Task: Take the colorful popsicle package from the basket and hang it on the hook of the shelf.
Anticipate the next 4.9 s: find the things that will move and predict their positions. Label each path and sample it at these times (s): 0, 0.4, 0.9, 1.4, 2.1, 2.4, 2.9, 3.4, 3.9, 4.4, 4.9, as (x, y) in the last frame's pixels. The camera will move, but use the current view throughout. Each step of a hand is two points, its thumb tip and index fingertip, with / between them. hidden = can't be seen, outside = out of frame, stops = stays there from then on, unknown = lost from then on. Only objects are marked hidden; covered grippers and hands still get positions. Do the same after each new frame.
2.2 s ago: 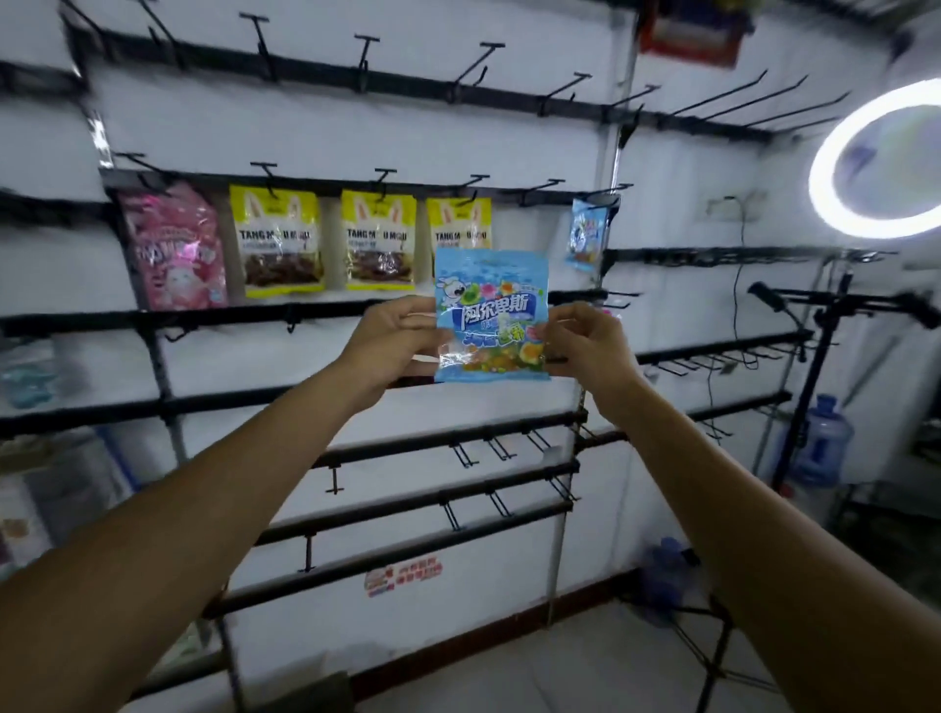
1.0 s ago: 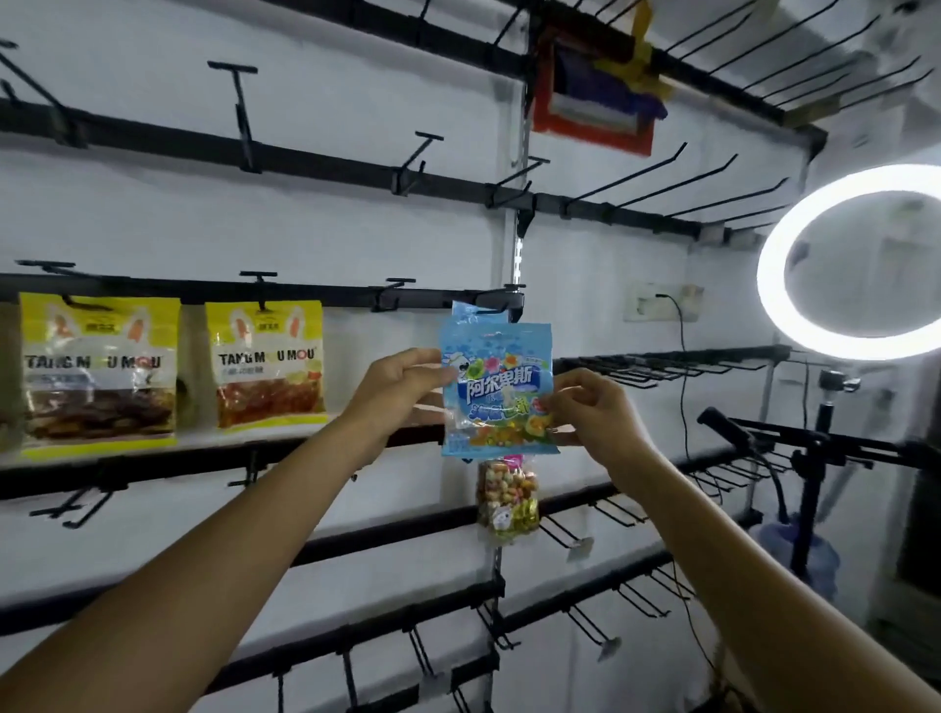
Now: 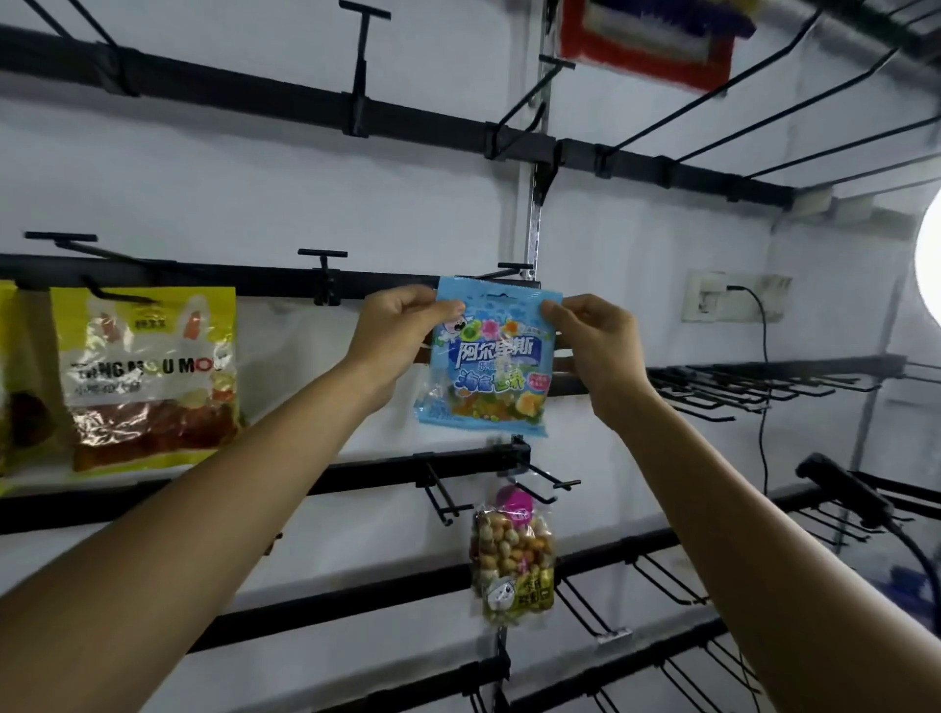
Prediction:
blue candy bag: (493, 357) (495, 355) (473, 359) (478, 358) (468, 363) stops
left hand: (464, 305)/(455, 315) (455, 304)/(442, 326) (435, 333)/(427, 336) (432, 411)/(428, 404) outside outside unknown
right hand: (546, 307)/(552, 324) (535, 301)/(537, 315) (511, 322)/(517, 332) (505, 417)/(506, 422) outside/(380, 692) outside unknown

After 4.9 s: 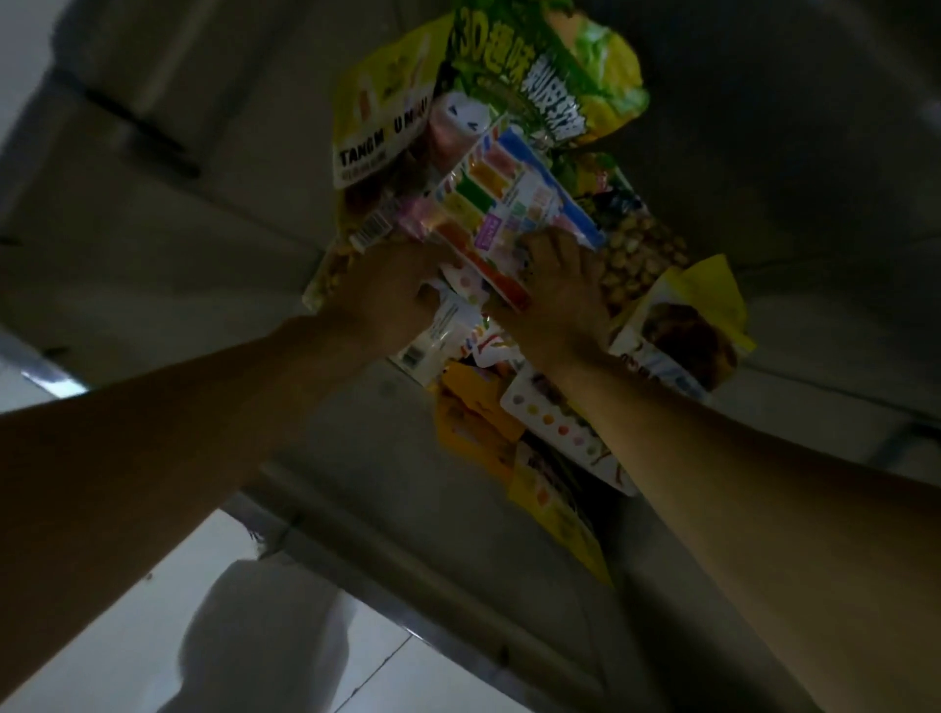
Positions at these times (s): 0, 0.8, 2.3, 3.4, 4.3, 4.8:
colorful popsicle package: (500, 213) (461, 270) hidden hidden hidden hidden
left hand: (428, 283)/(448, 254) (488, 321)/(481, 310) unknown
right hand: (479, 298)/(521, 247) (505, 354)/(497, 349) unknown

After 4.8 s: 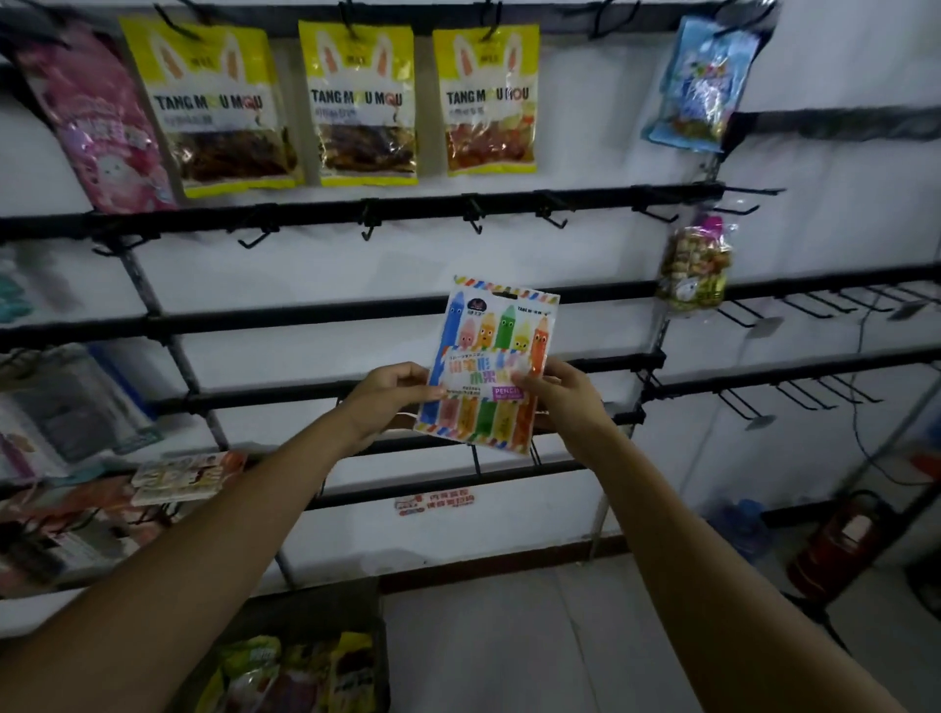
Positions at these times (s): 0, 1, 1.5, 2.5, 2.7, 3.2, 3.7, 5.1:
colorful popsicle package: (488, 365) (583, 319) (560, 300) (676, 278) (672, 276) (638, 265) (634, 267) hidden
left hand: (444, 391)/(440, 391) (564, 277)/(558, 281) (533, 254)/(517, 279) (652, 221)/(645, 233) (648, 215)/(640, 228) (611, 236)/(602, 241) (599, 287)/(594, 284) (248, 600)/(243, 574)
right hand: (518, 377)/(514, 372) (618, 309)/(618, 314) (593, 250)/(591, 260) (704, 223)/(702, 239) (694, 216)/(694, 232) (666, 230)/(666, 234) (660, 289)/(656, 294) (282, 586)/(275, 554)

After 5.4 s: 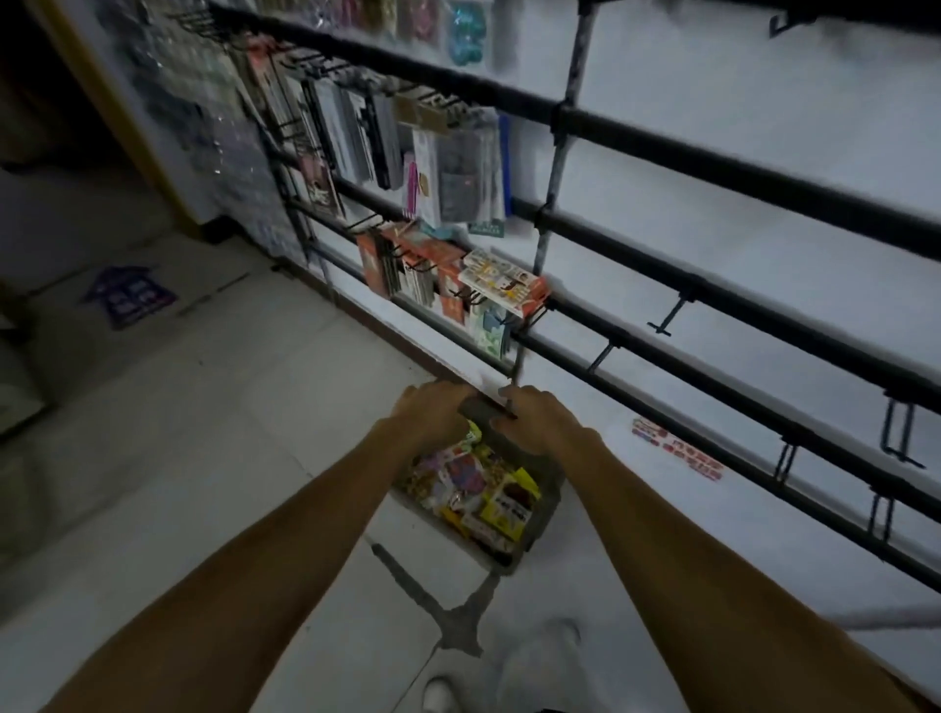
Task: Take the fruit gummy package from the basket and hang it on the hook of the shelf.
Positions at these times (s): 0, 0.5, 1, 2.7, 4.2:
white fruit gummy pouch: (463, 475) (463, 475) (463, 475) (460, 471) (444, 489)
left hand: (466, 418)/(474, 398) (428, 392)/(432, 387) (436, 423)/(445, 410) (455, 483)/(451, 481) (430, 482)/(428, 488)
right hand: (495, 421)/(500, 403) (448, 388)/(456, 387) (452, 426)/(460, 424) (459, 493)/(464, 484) (455, 496)/(460, 497)

